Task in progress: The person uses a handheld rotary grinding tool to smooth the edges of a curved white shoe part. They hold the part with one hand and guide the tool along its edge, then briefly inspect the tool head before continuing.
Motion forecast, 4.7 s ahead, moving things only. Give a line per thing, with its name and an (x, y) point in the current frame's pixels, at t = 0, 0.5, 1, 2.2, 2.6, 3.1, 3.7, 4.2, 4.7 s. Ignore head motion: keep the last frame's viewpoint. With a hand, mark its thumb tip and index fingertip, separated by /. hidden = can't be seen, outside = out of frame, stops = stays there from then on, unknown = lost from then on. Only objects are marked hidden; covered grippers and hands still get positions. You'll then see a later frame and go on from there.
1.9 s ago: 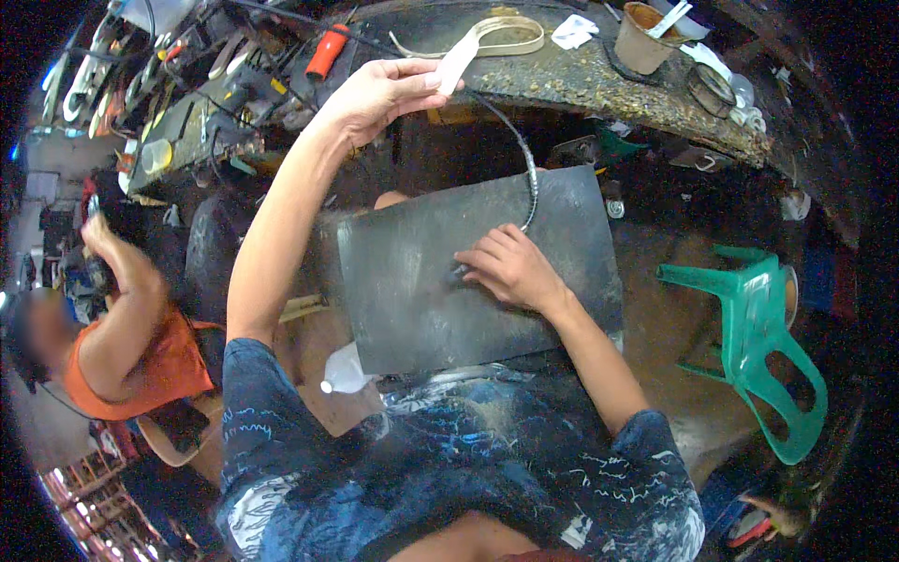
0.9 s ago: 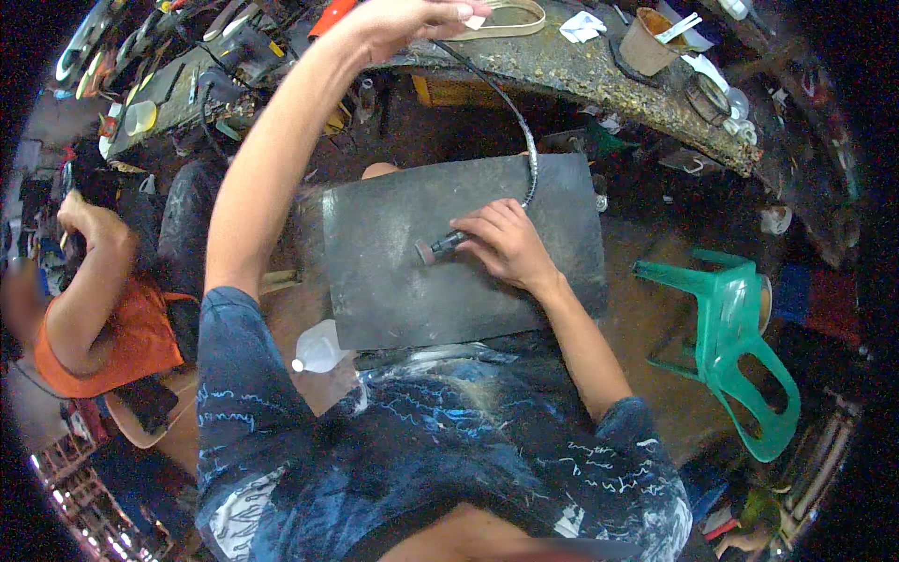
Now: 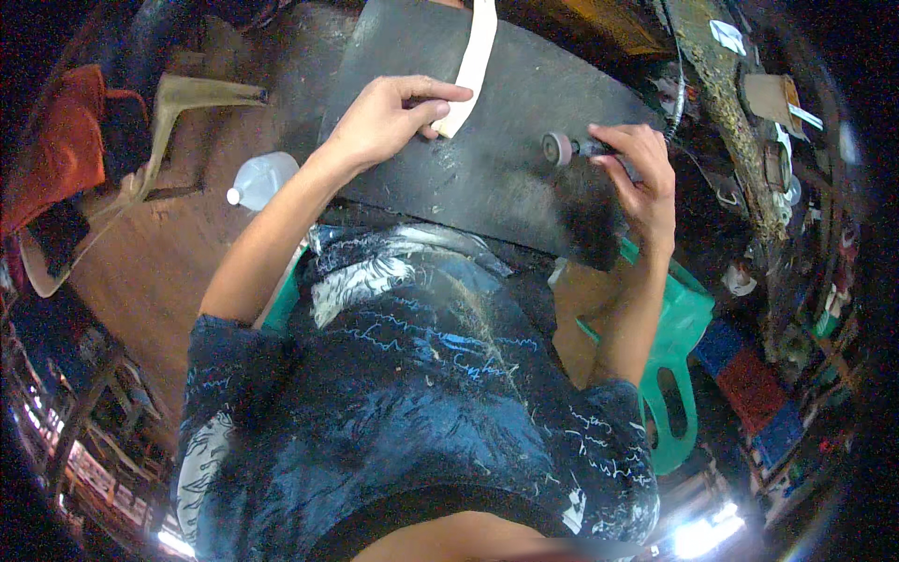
handheld rotary grinder with flexible shaft: (590, 149) (520, 131) (536, 130) (523, 127) (531, 117) (519, 123) (535, 121) (546, 142) (531, 142)
long white rubber strip: (479, 42) (487, 57) (497, 62) (498, 61) (497, 59) (498, 59) (498, 58) outside outside
left hand: (445, 112)/(464, 97) (455, 108)/(474, 72) (471, 110)/(484, 87) (475, 99)/(485, 91) (475, 103)/(486, 94) (473, 104)/(488, 94) (476, 100)/(488, 88) (473, 63)/(509, 57) (502, 43)/(504, 31)
right hand: (597, 157)/(596, 128) (531, 146)/(528, 118) (547, 144)/(544, 116) (537, 140)/(533, 111) (541, 133)/(539, 105) (532, 137)/(529, 110) (548, 135)/(544, 109) (556, 154)/(556, 124) (544, 152)/(547, 125)

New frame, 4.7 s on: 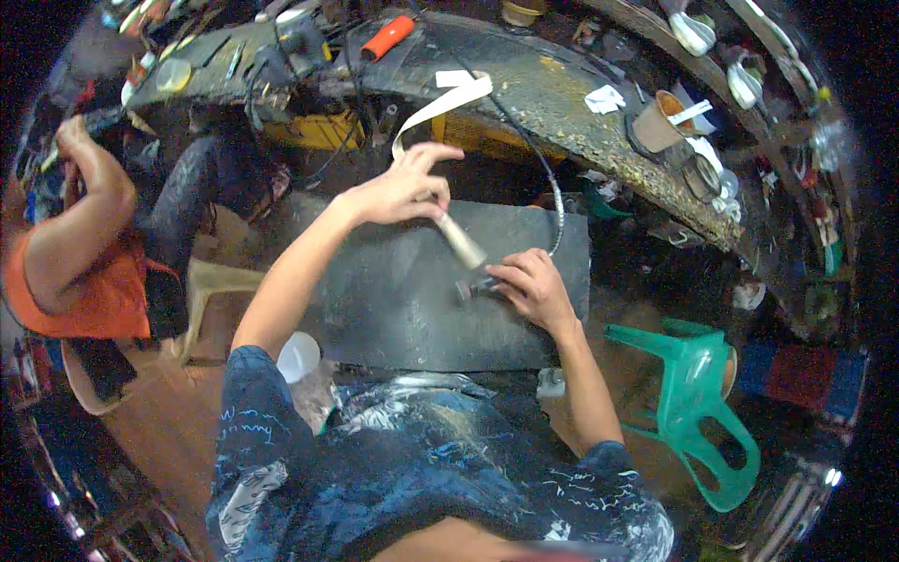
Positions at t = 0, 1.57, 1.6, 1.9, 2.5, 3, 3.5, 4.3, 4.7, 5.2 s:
handheld rotary grinder with flexible shaft: (485, 285) (470, 279) (469, 276) (473, 264) (473, 255) (468, 254) (476, 250) (484, 254) (483, 261) (474, 256)
long white rubber strip: (407, 129) (579, 60) stops
white rubber strip with yellow glue stains: hidden hidden hidden hidden hidden hidden (367, 51) (369, 155) (406, 220) (398, 254)
left hand: (439, 215)/(437, 204) (635, 0)/outside outside unknown
right hand: (498, 289)/(491, 268) (478, 280)/(476, 261) (478, 279)/(476, 260) (472, 267)/(471, 246) (478, 260)/(479, 240) (482, 258)/(484, 240) (487, 256)/(489, 236) (495, 260)/(494, 237) (493, 267)/(490, 243) (484, 263)/(476, 242)

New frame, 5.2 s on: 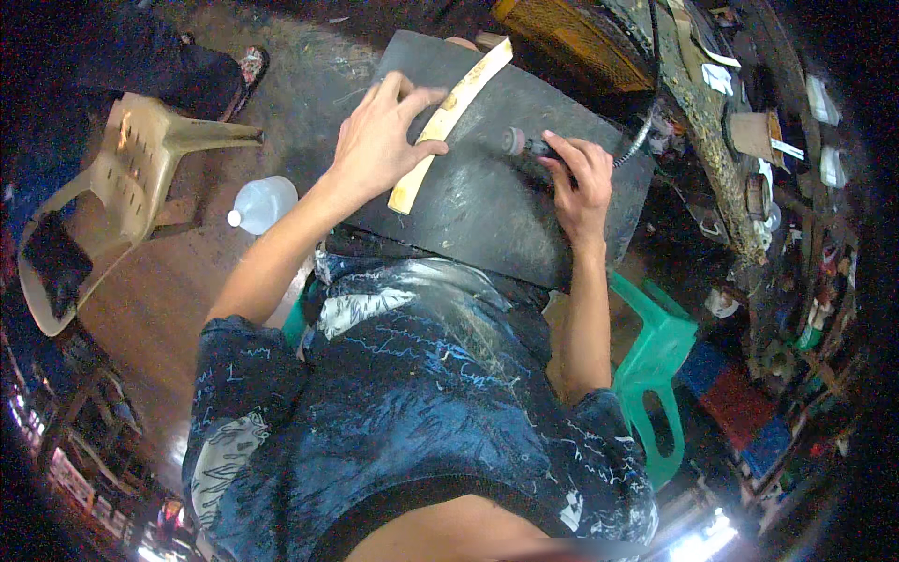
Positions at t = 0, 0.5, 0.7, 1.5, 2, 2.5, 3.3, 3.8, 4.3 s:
handheld rotary grinder with flexible shaft: (538, 148) (520, 123) (520, 120) (524, 118) (522, 120) (520, 128) (513, 134) (517, 125) (514, 119)
white rubber strip with yellow glue stains: (449, 112) (453, 123) (458, 129) (459, 138) stops
left hand: (434, 143)/(446, 89) (440, 136)/(481, 78) (449, 144)/(486, 65) (448, 150)/(492, 76) (448, 150)/(493, 77) (445, 153)/(495, 83) (443, 154)/(495, 84) (446, 159)/(499, 78) (448, 155)/(496, 77)
right hand: (543, 160)/(549, 134) (525, 139)/(531, 116) (524, 136)/(531, 111) (536, 132)/(538, 111) (533, 135)/(535, 113) (530, 140)/(531, 118) (518, 149)/(518, 123) (524, 141)/(525, 116) (522, 134)/(524, 110)

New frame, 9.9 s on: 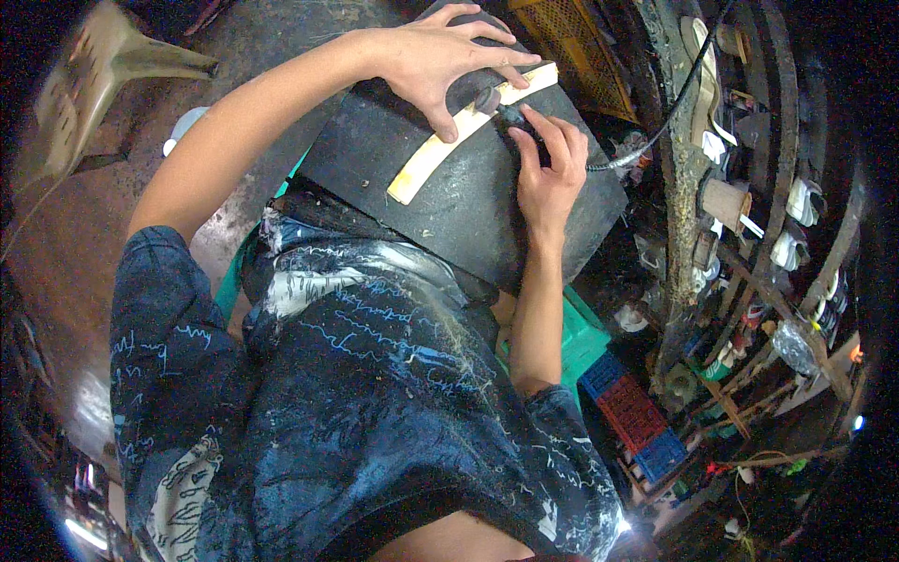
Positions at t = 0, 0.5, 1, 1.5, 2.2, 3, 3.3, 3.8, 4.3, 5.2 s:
handheld rotary grinder with flexible shaft: (508, 117) (504, 119) (532, 122) (520, 124) (502, 142) (497, 152) (494, 153) (490, 155) (489, 147) (499, 139)
right hand: (511, 132)/(523, 110) (507, 136)/(522, 113) (531, 139)/(543, 118) (521, 140)/(532, 119) (511, 155)/(521, 130) (502, 165)/(512, 140) (497, 169)/(507, 143) (498, 167)/(506, 143) (495, 163)/(503, 137) (504, 154)/(514, 130)

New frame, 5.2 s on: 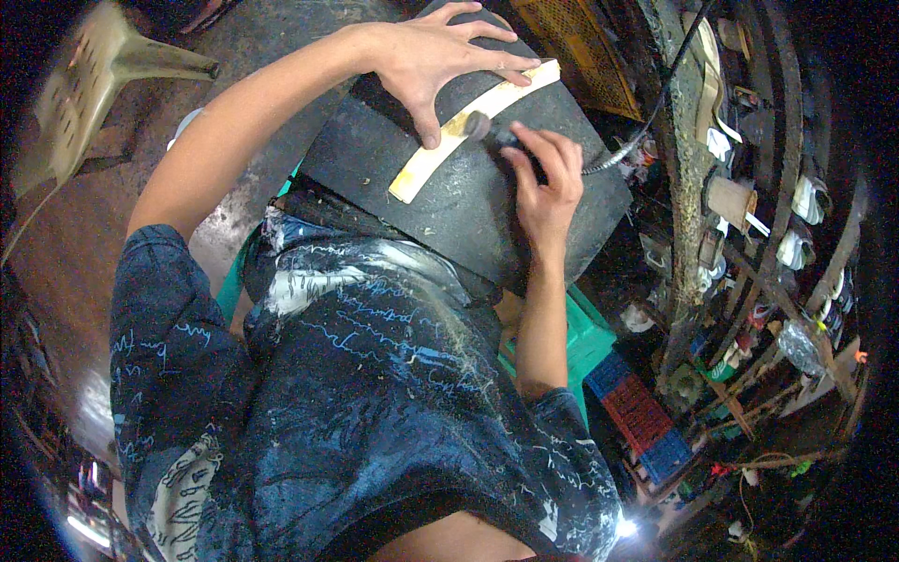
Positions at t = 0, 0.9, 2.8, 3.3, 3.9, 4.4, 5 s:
handheld rotary grinder with flexible shaft: (501, 136) (501, 124) (484, 140) (508, 131) (513, 128) (497, 128) (517, 116)
right hand: (507, 152)/(516, 127) (507, 138)/(517, 115) (495, 153)/(505, 128) (512, 150)/(522, 126) (515, 145)/(525, 121) (504, 146)/(513, 122) (520, 134)/(531, 111)

